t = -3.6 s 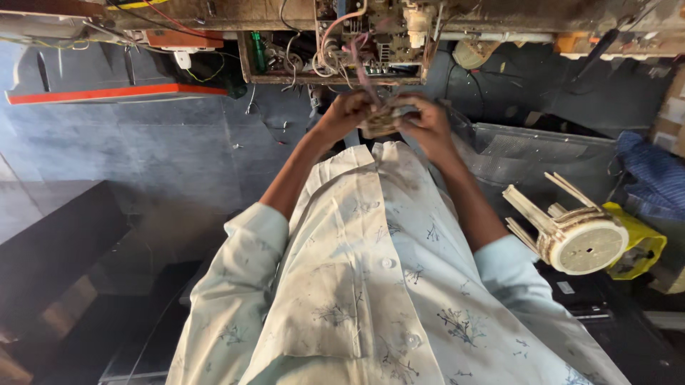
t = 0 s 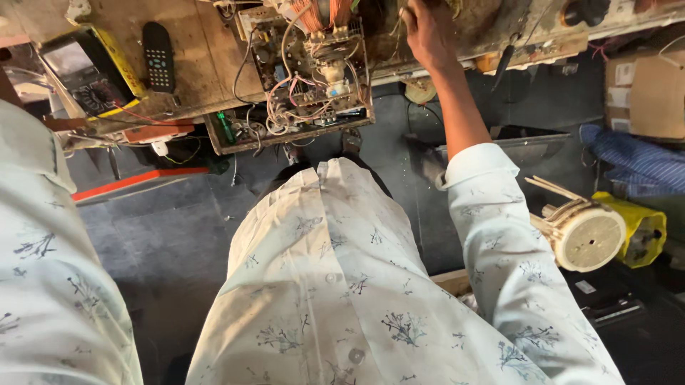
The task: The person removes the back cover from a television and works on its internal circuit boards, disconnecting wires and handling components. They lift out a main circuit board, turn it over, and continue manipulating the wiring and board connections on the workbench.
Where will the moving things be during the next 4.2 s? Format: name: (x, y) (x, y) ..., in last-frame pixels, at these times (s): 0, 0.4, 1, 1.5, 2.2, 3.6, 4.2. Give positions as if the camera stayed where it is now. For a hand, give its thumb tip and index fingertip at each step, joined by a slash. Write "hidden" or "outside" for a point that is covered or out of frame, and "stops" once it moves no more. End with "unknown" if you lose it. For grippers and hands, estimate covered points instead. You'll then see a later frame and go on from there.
small circuit board with wires: (330, 98) (330, 98) (330, 98) (275, 88) (274, 89) hidden (308, 130)
right hand: (403, 11)/(407, 2) (388, 65)/(388, 58) (322, 55)/(325, 52) (310, 49)/(320, 54) (318, 52)/(328, 56) (362, 74)/(355, 58) (333, 123)/(327, 123)

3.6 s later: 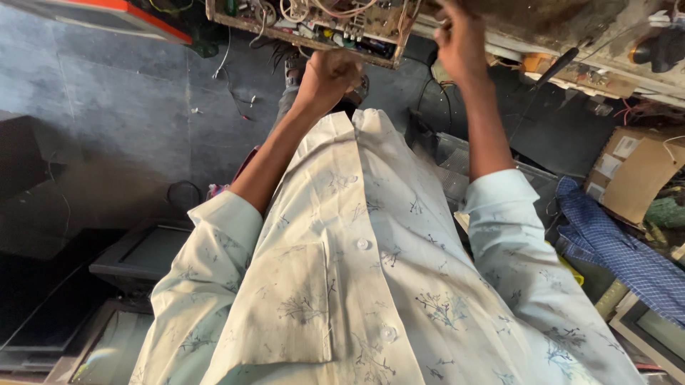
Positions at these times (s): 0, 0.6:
left hand: (357, 68)/(360, 68) (343, 51)/(351, 57)
right hand: (435, 27)/(438, 5) (387, 66)/(379, 63)

